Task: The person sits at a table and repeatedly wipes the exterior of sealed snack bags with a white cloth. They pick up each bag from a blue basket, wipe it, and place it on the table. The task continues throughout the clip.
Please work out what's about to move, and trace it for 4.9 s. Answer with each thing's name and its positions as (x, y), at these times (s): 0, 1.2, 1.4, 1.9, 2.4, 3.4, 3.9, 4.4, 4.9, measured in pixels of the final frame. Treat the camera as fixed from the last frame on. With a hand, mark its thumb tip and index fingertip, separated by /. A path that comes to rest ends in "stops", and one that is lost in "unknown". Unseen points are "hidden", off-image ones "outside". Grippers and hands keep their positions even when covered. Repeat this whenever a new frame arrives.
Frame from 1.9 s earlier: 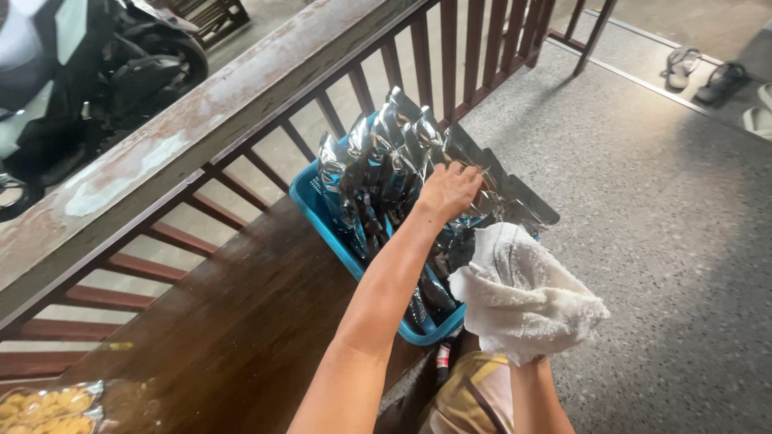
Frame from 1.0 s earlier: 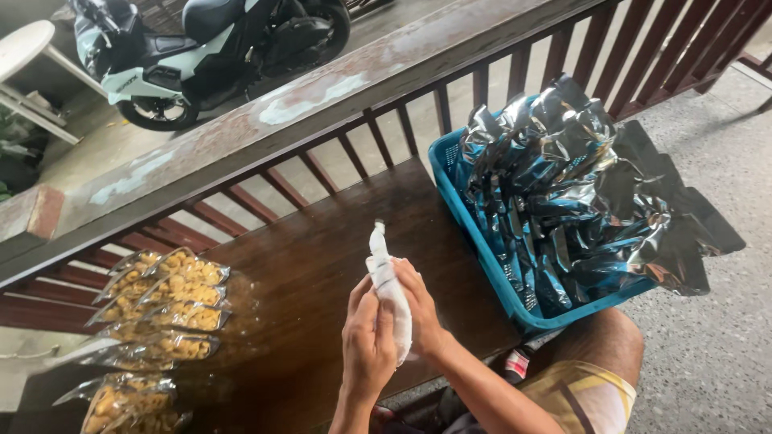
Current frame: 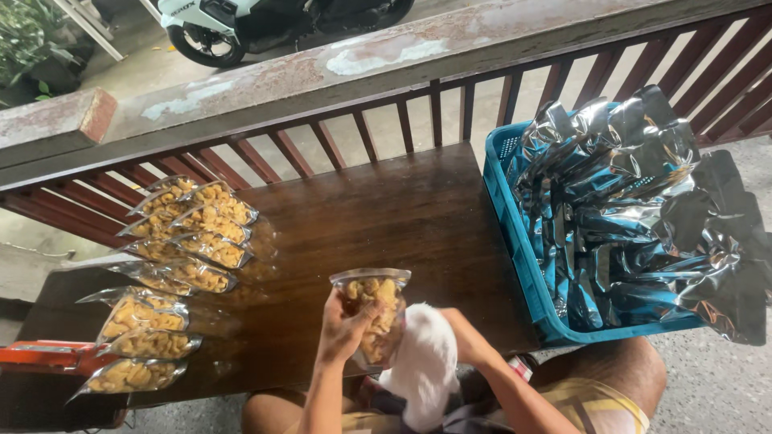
white cloth: (422, 359) (425, 329) (423, 329) (415, 332) (416, 342) (420, 346) (409, 330) (403, 330) (417, 339)
clear and silver snack bag: (374, 311) (395, 318) (394, 320) (380, 329) (370, 332) (367, 333) (350, 339) (341, 344) (378, 325)
left hand: (381, 304)/(370, 286) (391, 297)/(383, 302) (393, 293)/(392, 296) (385, 297)/(390, 300) (392, 306)/(391, 304) (393, 313)/(384, 310) (381, 310)/(376, 310) (369, 307)/(366, 307) (368, 313)/(356, 296)
right hand: (415, 341)/(407, 319) (422, 319)/(416, 303) (421, 330)/(413, 311) (407, 341)/(402, 309) (409, 338)/(404, 313) (414, 326)/(412, 311) (405, 318)/(399, 302) (399, 316)/(394, 307) (412, 309)/(404, 301)

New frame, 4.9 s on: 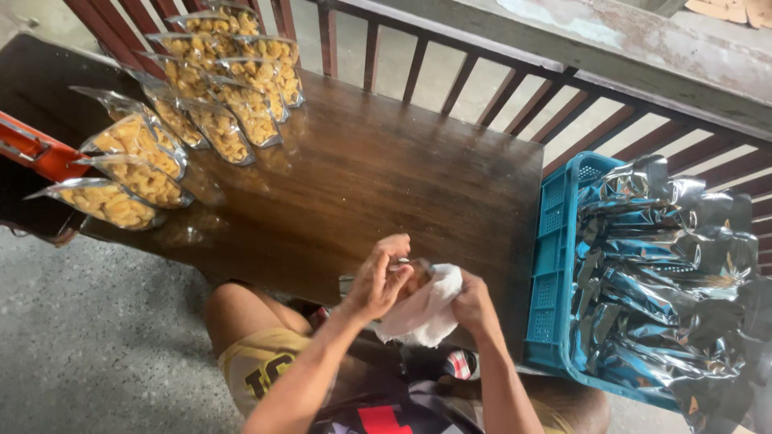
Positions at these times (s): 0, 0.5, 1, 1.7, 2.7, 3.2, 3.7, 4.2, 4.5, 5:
white cloth: (428, 309) (434, 282) (412, 316) (414, 318) (528, 337) (518, 330) (531, 314) (674, 386) outside (720, 398)
clear and silver snack bag: (404, 281) (438, 253) (412, 244) (372, 243) (215, 151) (226, 121) (205, 103) (252, 99) stops
clear and silver snack bag: hidden hidden hidden hidden hidden hidden hidden hidden (695, 358) (704, 317)
left hand: (411, 267)/(403, 245) (428, 299)/(423, 257) (400, 259)/(386, 246) (381, 254)/(344, 235) (223, 165)/(184, 148) (253, 145)/(209, 139) (260, 121)/(235, 133) (589, 273)/(594, 275) (686, 370)/(724, 392) (671, 314)/(655, 302)
right hand: (437, 279)/(430, 268) (418, 275)/(428, 258) (398, 317)/(400, 296) (412, 287)/(403, 278) (473, 306)/(470, 291) (498, 313)/(495, 296) (534, 308)/(532, 292) (678, 360)/(678, 341) outside/(767, 430) (673, 365)/(696, 347)

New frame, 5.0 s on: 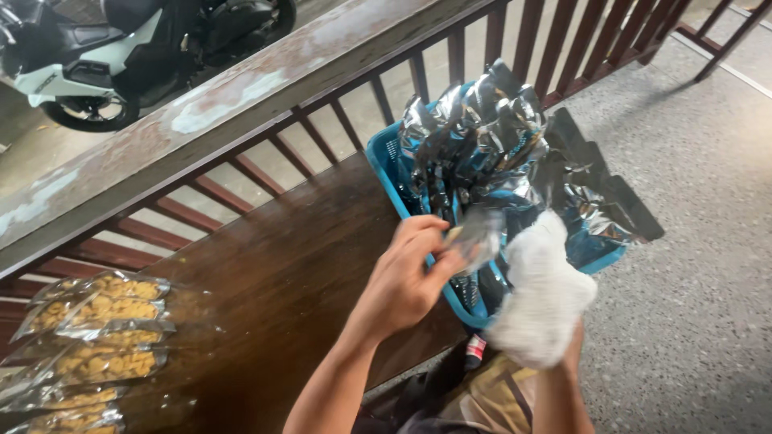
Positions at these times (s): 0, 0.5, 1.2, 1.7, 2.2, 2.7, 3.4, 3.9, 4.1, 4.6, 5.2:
white cloth: (540, 293) (324, 339) (333, 343) (368, 375) (345, 349) (382, 350) (375, 356) (372, 362) (375, 357) (362, 354) (312, 375)
clear and silver snack bag: (475, 241) (152, 402) (181, 407) outside outside (226, 423) (202, 423) outside outside outside outside
left hand: (448, 264)/(436, 262) (312, 347)/(310, 346) (285, 373)/(291, 361) (302, 370)/(291, 355) (327, 377)/(308, 362) (317, 344)/(300, 335) (320, 337)/(325, 341) (328, 345)/(328, 349) (337, 355)/(332, 352) (320, 357)/(318, 355) (315, 397)/(292, 385)
right hand: (489, 298)/(497, 265) (289, 359)/(287, 326) (294, 361)/(288, 324) (345, 359)/(344, 356) (329, 373)/(317, 356) (361, 347)/(356, 334) (360, 367)/(354, 344) (356, 372)/(349, 348) (358, 358)/(352, 344) (352, 360)/(343, 350) (300, 381)/(294, 369)

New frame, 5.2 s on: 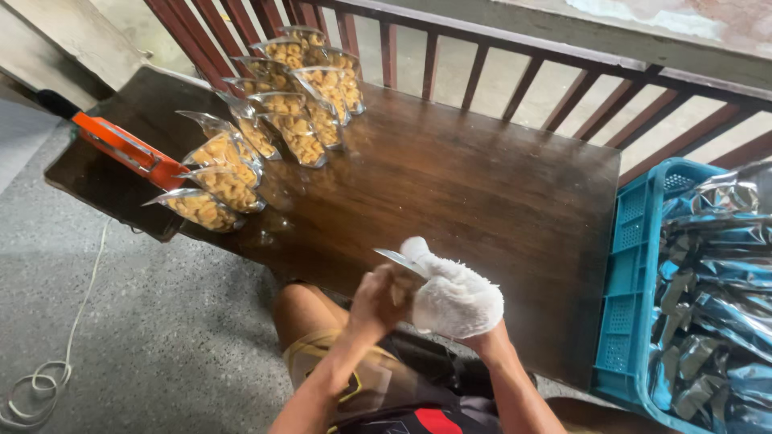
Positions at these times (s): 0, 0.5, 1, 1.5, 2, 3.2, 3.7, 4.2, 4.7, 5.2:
white cloth: (455, 295) (552, 316) (668, 372) outside (766, 415) (576, 304) (564, 301) (496, 334) (556, 285) (536, 309)
clear and silver snack bag: (401, 280) (291, 147) (297, 153) stops
clear and silver snack bag: hidden hidden hidden outside outside (632, 314) (622, 303) (627, 307) (599, 309) (601, 292)
left hand: (412, 304)/(401, 279) (298, 165)/(264, 153) (608, 269)/(600, 271) outside (708, 277)/(686, 269) (511, 300)/(507, 310) (506, 292)/(504, 305) (519, 286)/(515, 253) (514, 300)/(501, 272) (501, 273)/(491, 248)
right hand: (443, 291)/(440, 276) (548, 299)/(550, 287) (691, 350)/(693, 341) outside (744, 362)/(764, 348) (533, 289)/(568, 260) (523, 286)/(549, 254) (484, 336)/(479, 308) (523, 293)/(521, 282) (532, 291)/(526, 282)

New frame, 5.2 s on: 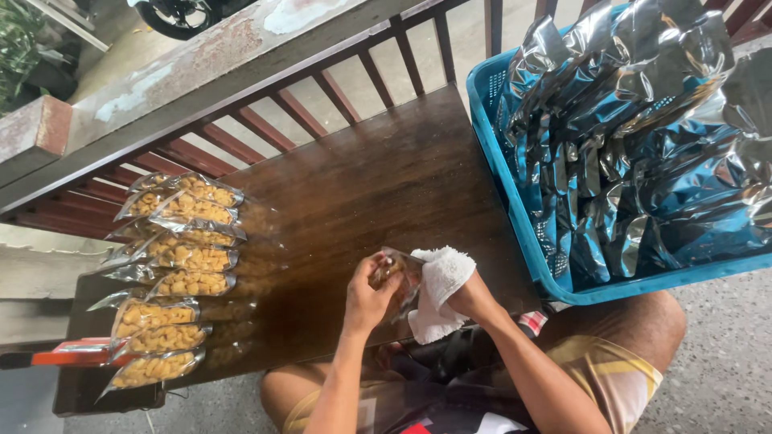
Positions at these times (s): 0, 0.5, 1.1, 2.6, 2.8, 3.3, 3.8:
white cloth: (440, 289) (439, 290) (440, 288) (471, 271) (501, 247) (661, 267) (715, 284)
clear and silver snack bag: (399, 280) (395, 276) (372, 291) (190, 299) (181, 292) (197, 288) (197, 288)
left hand: (399, 275)/(384, 256) (397, 258)/(398, 261) (422, 278)/(411, 281) (226, 292)/(196, 301) (231, 284)/(208, 303) (604, 193)/(596, 196) (770, 156)/outside
right hand: (427, 276)/(420, 271) (422, 289)/(418, 274) (427, 287)/(426, 281) (458, 263)/(463, 246) (483, 240)/(490, 222) (637, 236)/(653, 219) (695, 245)/(710, 229)

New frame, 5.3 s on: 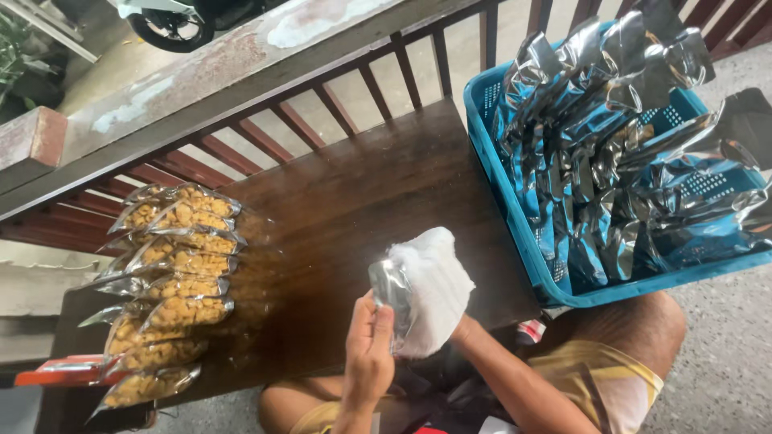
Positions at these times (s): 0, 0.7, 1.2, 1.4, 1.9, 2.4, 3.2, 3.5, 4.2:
white cloth: (432, 289) (441, 309) (412, 289) (432, 303) (429, 295) (428, 300) (419, 305) (429, 313) (485, 283)
clear and silver snack bag: (391, 295) (397, 302) (394, 312) (386, 295) (393, 283) (386, 294) (357, 312) (386, 312) (190, 306)
left hand: (383, 306)/(392, 292) (403, 319)/(376, 294) (414, 317)/(387, 296) (406, 306)/(376, 287) (388, 274)/(387, 277) (401, 278)/(396, 281) (397, 294)/(394, 295) (393, 332)/(360, 296) (218, 310)/(194, 314)
right hand: (393, 297)/(396, 261) (417, 322)/(411, 285) (407, 301)/(402, 286) (422, 299)/(419, 286) (426, 304)/(421, 297) (430, 311)/(422, 293) (417, 290)/(413, 287) (433, 307)/(431, 302) (451, 272)/(455, 250)

